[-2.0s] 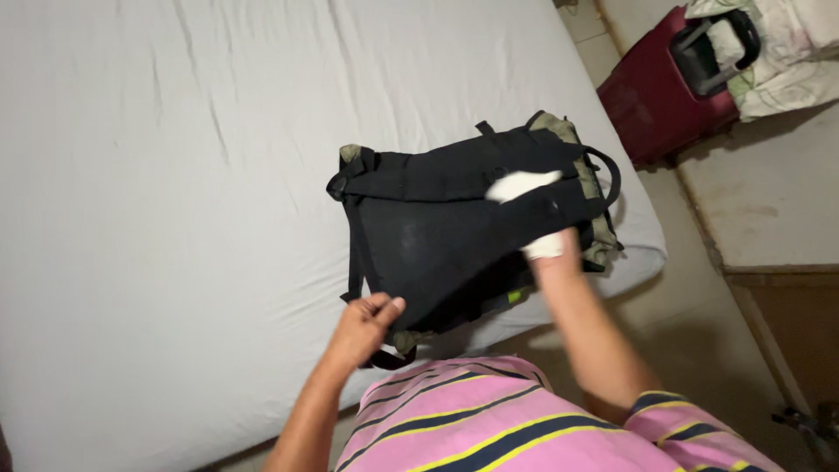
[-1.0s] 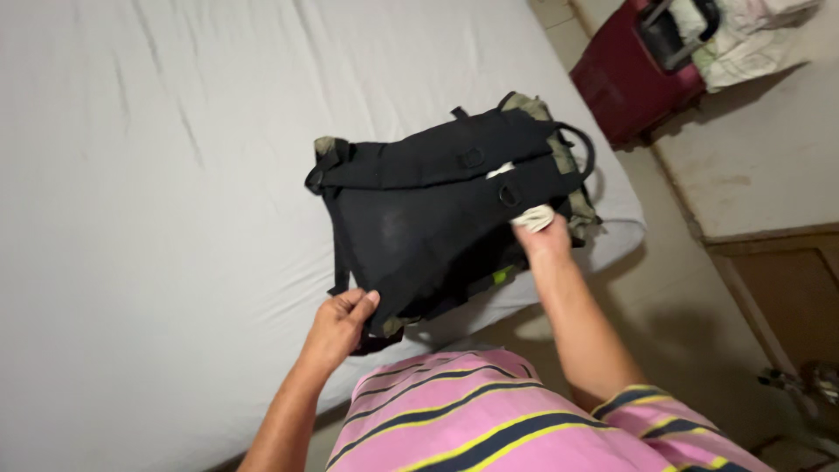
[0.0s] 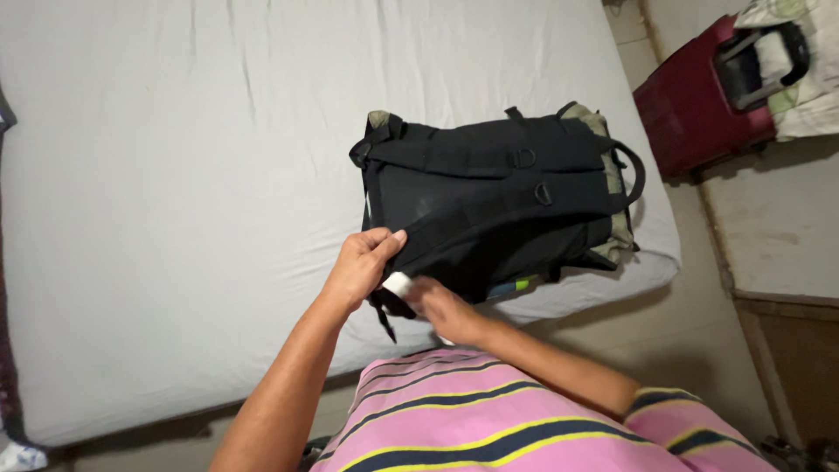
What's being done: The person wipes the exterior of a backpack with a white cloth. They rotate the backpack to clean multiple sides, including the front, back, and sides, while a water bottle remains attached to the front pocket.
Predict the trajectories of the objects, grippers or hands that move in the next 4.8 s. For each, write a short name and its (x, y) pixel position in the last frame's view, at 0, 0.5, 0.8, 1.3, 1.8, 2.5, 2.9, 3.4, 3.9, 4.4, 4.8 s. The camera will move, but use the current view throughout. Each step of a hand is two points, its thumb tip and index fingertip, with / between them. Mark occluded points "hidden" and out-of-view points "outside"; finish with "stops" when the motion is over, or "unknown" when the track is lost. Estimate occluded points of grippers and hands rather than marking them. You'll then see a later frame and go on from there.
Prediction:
green and black backpack: (496, 210) (467, 207) (472, 210) (464, 209) (452, 214) (455, 200) (481, 185) (465, 175) (323, 213) (309, 224) (319, 228)
white cloth: (400, 286) (552, 202) (504, 153) (565, 138) (477, 130) (583, 269) (599, 279) (606, 174) (296, 263) (183, 238) (175, 140)
left hand: (399, 236)/(386, 263) (371, 264)/(374, 261) (402, 182)/(415, 143) (396, 253)/(398, 214) (396, 273)/(393, 238) (609, 206)/(588, 189) (625, 178)/(605, 194) (394, 150)/(378, 181) (170, 229)/(188, 241) (150, 232)/(172, 242) (163, 232)/(182, 240)
right hand: (430, 310)/(409, 302) (562, 213)/(553, 190) (516, 190)/(499, 170) (556, 153)/(562, 126) (480, 167)/(470, 155) (588, 253)/(590, 237) (607, 271)/(608, 255) (612, 175)/(624, 152) (351, 261)/(321, 269) (230, 257)/(224, 265) (214, 138)/(212, 139)

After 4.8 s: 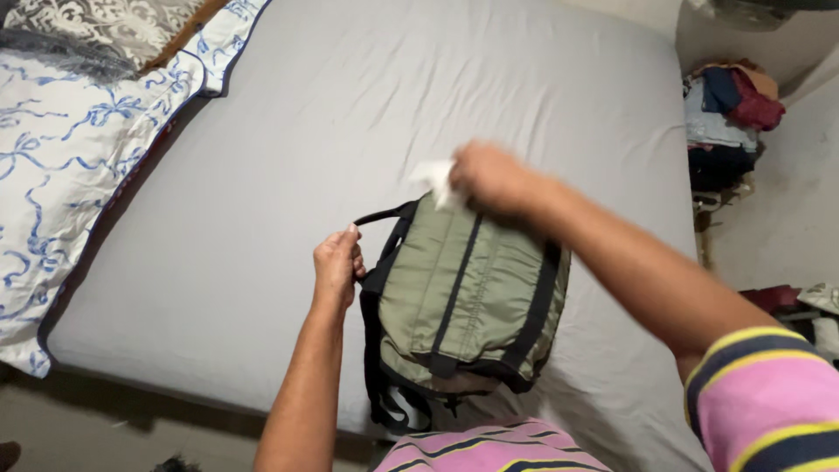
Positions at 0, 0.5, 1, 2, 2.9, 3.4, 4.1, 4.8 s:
green and black backpack: (465, 295) (456, 280) (466, 264) (458, 281) (459, 286) (437, 284) (388, 271) (362, 287)
white cloth: (439, 180) (509, 273) (505, 213) (423, 342) (426, 367) (506, 336) (489, 388) (481, 381)
left hand: (352, 226)/(358, 239) (355, 216)/(338, 208) (485, 277)/(458, 222) (479, 314)/(480, 224) (466, 296)/(462, 219) (387, 248)/(373, 211) (312, 219)/(296, 227) (260, 249)/(265, 241)
right hand: (467, 194)/(463, 194) (519, 316)/(509, 293) (520, 233)/(520, 221) (434, 393)/(415, 382) (452, 391)/(436, 375) (512, 338)/(518, 314) (490, 378)/(482, 364) (474, 365)/(475, 355)

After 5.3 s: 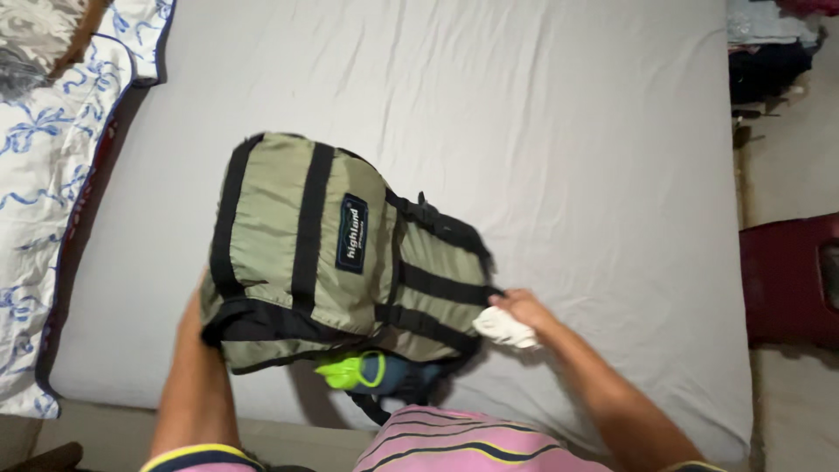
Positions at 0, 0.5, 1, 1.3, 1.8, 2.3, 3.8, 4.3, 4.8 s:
green and black backpack: (343, 260) (497, 322) (517, 303) stops
white cloth: (505, 328) (678, 353) (646, 273) (487, 238) (631, 226) (634, 233) (710, 338) (533, 315) (557, 266)
left hand: (236, 249)/(248, 247) (365, 326)/(363, 318) (483, 329)/(439, 272) (473, 331)/(433, 273) (475, 333)/(434, 275) (475, 336)/(436, 277) (468, 346)/(430, 273) (471, 344)/(427, 275) (470, 357)/(428, 281)
right hand: (491, 295)/(495, 309) (656, 314)/(652, 324) (634, 243)/(643, 239) (476, 251)/(476, 231) (586, 216)/(595, 203) (622, 234)/(624, 231) (691, 347)/(676, 339) (523, 353)/(513, 319) (562, 293)/(558, 270)

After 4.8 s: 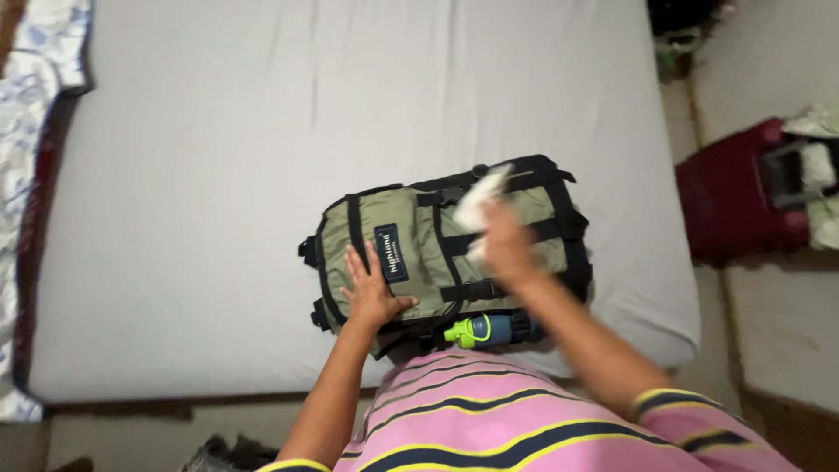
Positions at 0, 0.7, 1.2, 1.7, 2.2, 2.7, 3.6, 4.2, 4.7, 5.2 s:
white cloth: (481, 203) (536, 185) (410, 187) (397, 269) (370, 184) (445, 268) (573, 156) (556, 163) (456, 183) (524, 150)
left hand: (417, 305)/(365, 241) (425, 304)/(346, 266) (426, 316)/(359, 272) (390, 316)/(333, 282) (379, 326)/(335, 274) (412, 225)/(390, 189) (427, 231)/(419, 199) (427, 233)/(416, 199) (414, 218)/(394, 196) (407, 216)/(387, 193)
right hand: (489, 228)/(483, 208) (537, 193)/(532, 187) (404, 190)/(399, 174) (412, 309)/(383, 293) (367, 199)/(356, 185) (470, 291)/(438, 273) (558, 156)/(558, 149) (571, 176)/(561, 168) (449, 196)/(432, 182) (541, 163)/(526, 159)

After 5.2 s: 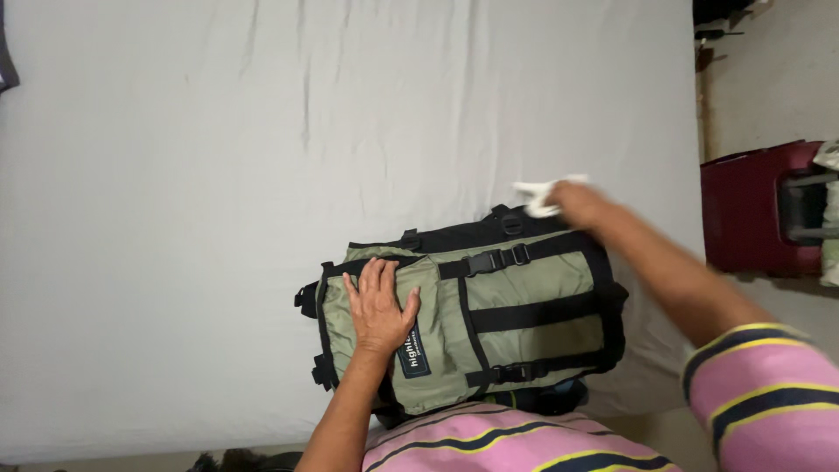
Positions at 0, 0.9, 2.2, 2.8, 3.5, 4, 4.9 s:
white cloth: (544, 195) (332, 259) (532, 257) (643, 297) (668, 344) (529, 369) (571, 303)
left hand: (416, 291)/(393, 263) (406, 292)/(358, 259) (422, 314)/(392, 276) (448, 343)/(426, 298) (441, 335)/(421, 290) (442, 336)/(422, 287) (584, 346)/(577, 298)
right hand: (563, 213)/(545, 205) (351, 256)/(333, 259) (526, 281)/(526, 259) (619, 306)/(620, 277) (649, 358)/(651, 323) (514, 404)/(502, 379) (569, 312)/(561, 293)

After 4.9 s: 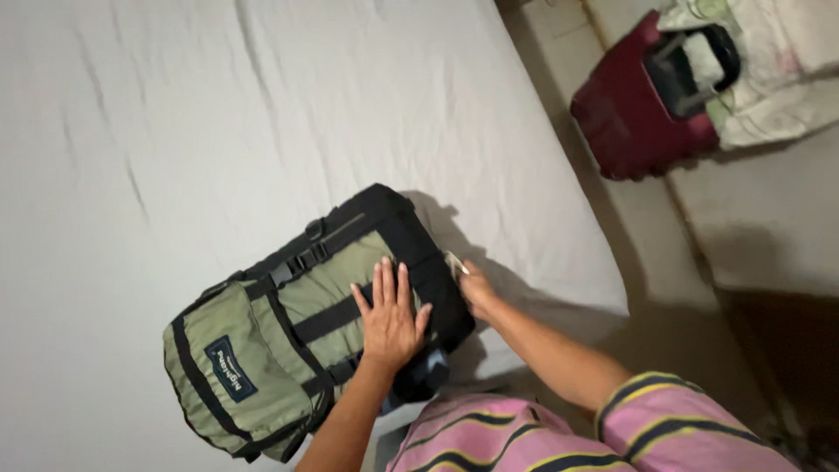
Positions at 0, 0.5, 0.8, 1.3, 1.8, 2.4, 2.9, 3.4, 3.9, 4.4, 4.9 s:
green and black backpack: (315, 321) (325, 326) (322, 322) (318, 330) (318, 340) (323, 356) (340, 319) (326, 311) (320, 315) (335, 296) (324, 297)
white cloth: (456, 265) (410, 191) (489, 332) (380, 170) (470, 284) (343, 273) (318, 278) (243, 448) (223, 412) (253, 438) outside
left hand: (429, 305)/(400, 264) (440, 314)/(412, 273) (438, 308)/(409, 269) (434, 305)/(405, 266) (432, 302)/(400, 267) (277, 431)/(232, 431) (273, 443)/(295, 430) (278, 440)/(275, 438) (270, 439)/(281, 443) (297, 424)/(306, 414) (291, 432)/(296, 418)
right hand: (456, 274)/(445, 260) (419, 203)/(411, 199) (471, 292)/(456, 298) (393, 183)/(383, 167) (483, 298)/(461, 283) (341, 293)/(316, 289) (326, 292)/(300, 293) (285, 436)/(251, 456) (242, 403)/(219, 415) (290, 445)/(278, 449) outside

